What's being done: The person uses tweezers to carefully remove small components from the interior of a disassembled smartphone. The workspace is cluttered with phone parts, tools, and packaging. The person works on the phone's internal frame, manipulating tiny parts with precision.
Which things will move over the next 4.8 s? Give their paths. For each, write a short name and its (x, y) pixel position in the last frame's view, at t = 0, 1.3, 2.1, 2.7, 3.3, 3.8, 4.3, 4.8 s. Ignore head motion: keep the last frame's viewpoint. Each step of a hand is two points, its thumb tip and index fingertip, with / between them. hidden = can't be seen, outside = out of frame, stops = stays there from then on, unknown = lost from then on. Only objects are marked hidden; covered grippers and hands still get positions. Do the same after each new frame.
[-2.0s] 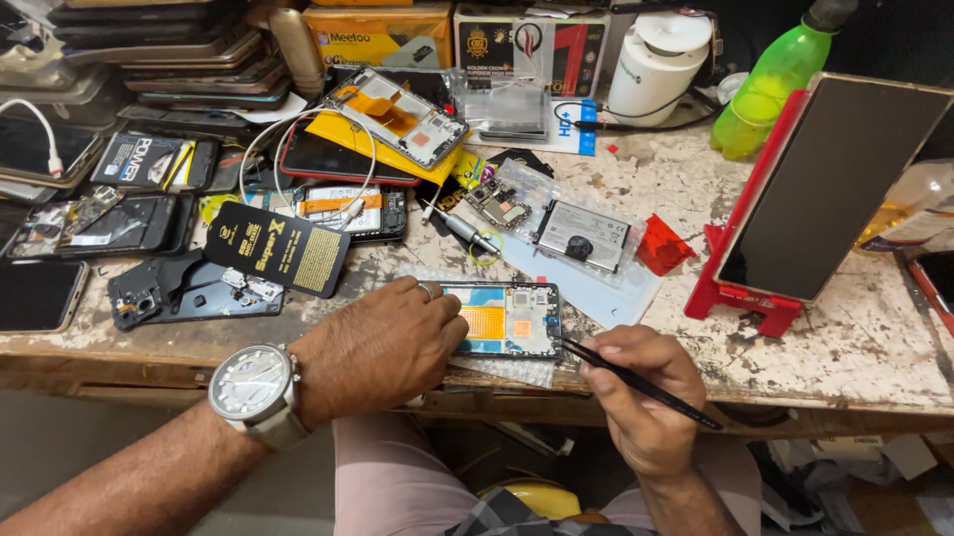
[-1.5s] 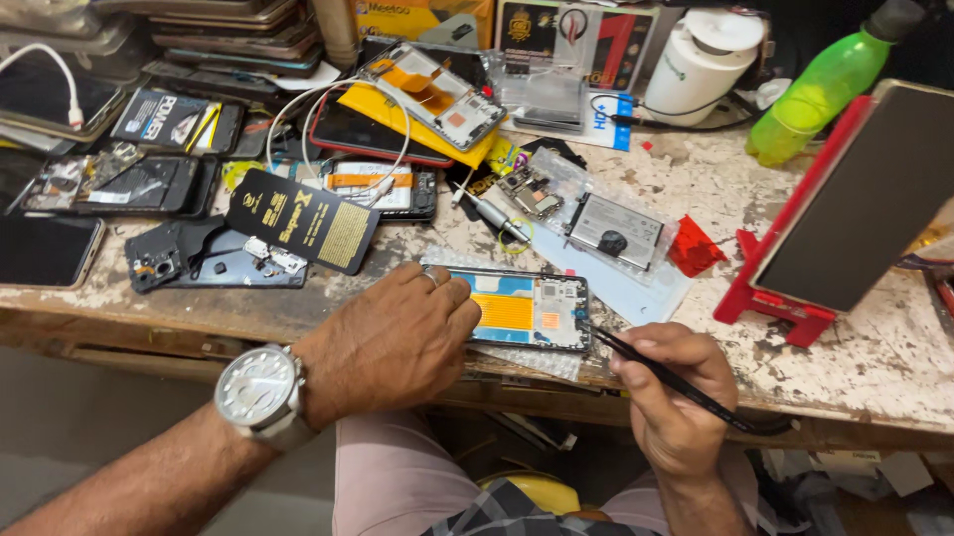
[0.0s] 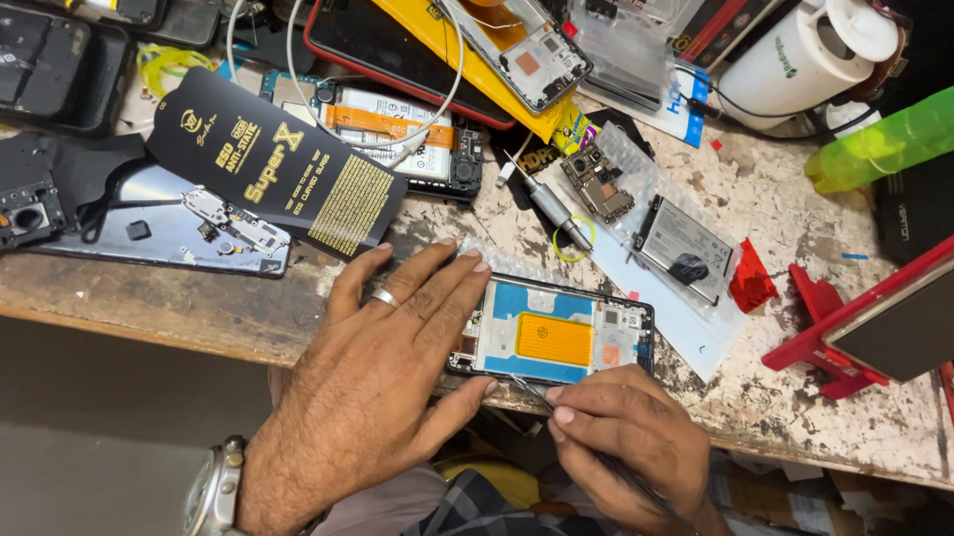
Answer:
phone frame with blue and orange interior: (549, 335) (549, 336) (542, 335) (540, 328) (537, 322) (557, 337) (573, 353) (624, 412)
black tweezers: (599, 453) (594, 445) (571, 442) (562, 437) (561, 417) (648, 416) (730, 415) (827, 470)
left hand: (480, 385)/(474, 271) (481, 389)/(472, 269) (471, 393)/(469, 268) (471, 390)/(464, 257) (473, 379)/(440, 220) (475, 391)/(441, 231) (484, 399)/(451, 269) (513, 458)/(478, 361)
right hand: (551, 420)/(571, 411) (544, 424)/(561, 408) (529, 423)/(542, 409) (518, 424)/(532, 403) (539, 425)/(557, 410) (603, 448)/(614, 422) (676, 360)/(706, 352) (744, 414)/(787, 402)

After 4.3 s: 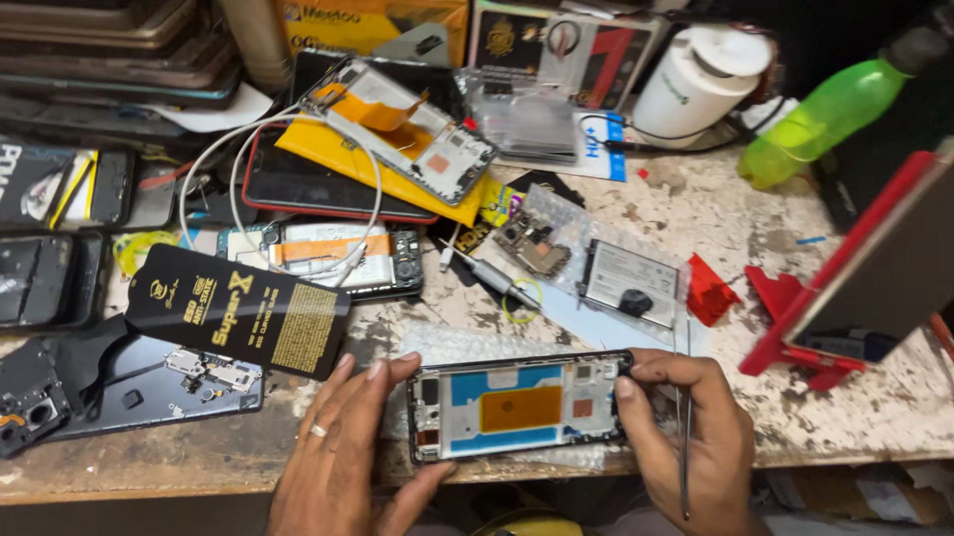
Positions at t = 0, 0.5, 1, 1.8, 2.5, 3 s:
phone frame with blue and orange interior: (520, 406) (563, 456) (612, 526) outside outside outside
black tweezers: (684, 432) (789, 476) (804, 506) outside (739, 518) (702, 489)
left hand: (449, 469)/(378, 363) (475, 523)/(389, 448) outside/(458, 486) outside (535, 535)/outside outside/(546, 521)
right hand: (626, 389)/(649, 375) (691, 429)/(724, 409) (727, 448)/(755, 437) (709, 473)/(738, 482) (679, 465)/(698, 462) (639, 443)/(616, 403)

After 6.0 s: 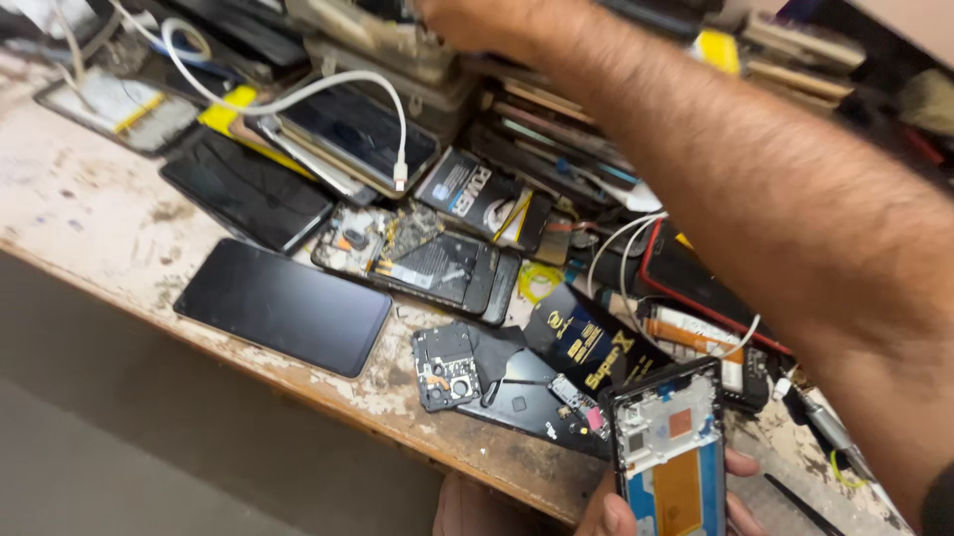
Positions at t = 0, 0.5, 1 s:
left hand: (631, 486)/(714, 420) (633, 496)/(724, 443) (618, 499)/(722, 463)

